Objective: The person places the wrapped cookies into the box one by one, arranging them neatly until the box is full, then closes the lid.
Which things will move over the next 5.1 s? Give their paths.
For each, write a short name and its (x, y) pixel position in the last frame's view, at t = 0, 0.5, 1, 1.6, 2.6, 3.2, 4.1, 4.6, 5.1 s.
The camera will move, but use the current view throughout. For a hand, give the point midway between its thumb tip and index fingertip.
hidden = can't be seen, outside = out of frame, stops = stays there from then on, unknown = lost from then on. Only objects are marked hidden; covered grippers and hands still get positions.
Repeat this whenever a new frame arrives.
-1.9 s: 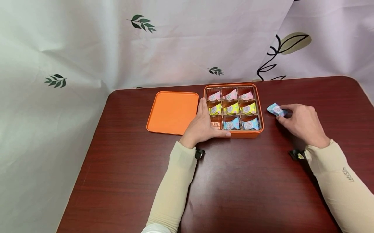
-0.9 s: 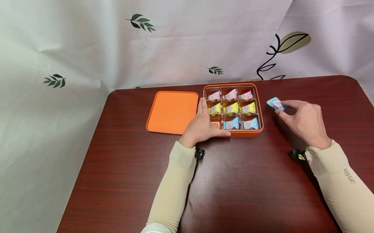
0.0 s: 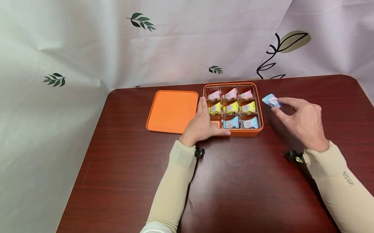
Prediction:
blue wrapped cookie: (271, 101) (266, 102) (257, 105) (249, 107) (236, 114) (230, 115) (221, 121) (218, 122) (215, 123)
right hand: (276, 104) (270, 105) (261, 108) (252, 112) (239, 118) (232, 119) (221, 124) (216, 126) (213, 127)

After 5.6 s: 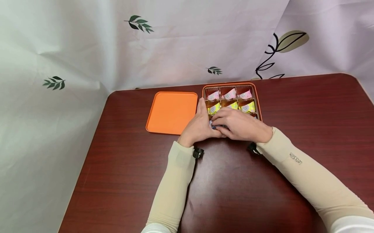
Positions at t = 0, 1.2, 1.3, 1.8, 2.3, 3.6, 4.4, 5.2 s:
left hand: (212, 114) (212, 114) (212, 114) (212, 114) (214, 114) (167, 104) (157, 108) (157, 109)
right hand: (212, 128) (213, 126) (213, 126) (214, 126) (214, 125) (184, 127) (177, 124) (176, 124)

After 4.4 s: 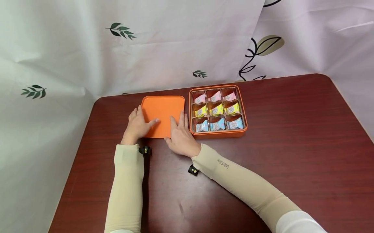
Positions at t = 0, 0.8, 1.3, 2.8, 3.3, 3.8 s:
orange square box lid: (162, 116) (160, 118) (154, 116) (156, 101) (158, 96) (162, 90)
left hand: (144, 112) (144, 114) (137, 112) (133, 98) (135, 95) (138, 92)
right hand: (164, 127) (163, 128) (160, 123) (180, 103) (184, 98) (189, 92)

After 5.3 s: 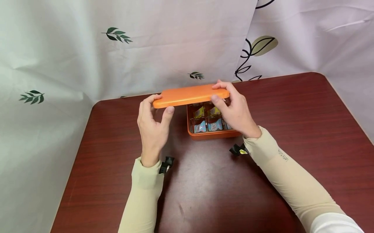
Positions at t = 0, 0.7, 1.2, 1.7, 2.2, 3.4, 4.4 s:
orange square box lid: (191, 95) (203, 99) (209, 100) (211, 103) (213, 106) stops
left hand: (164, 100) (182, 111) (192, 114) (199, 121) (202, 124) (202, 126) (196, 99)
right hand: (210, 90) (217, 104) (220, 110) (221, 115) (222, 120) unknown

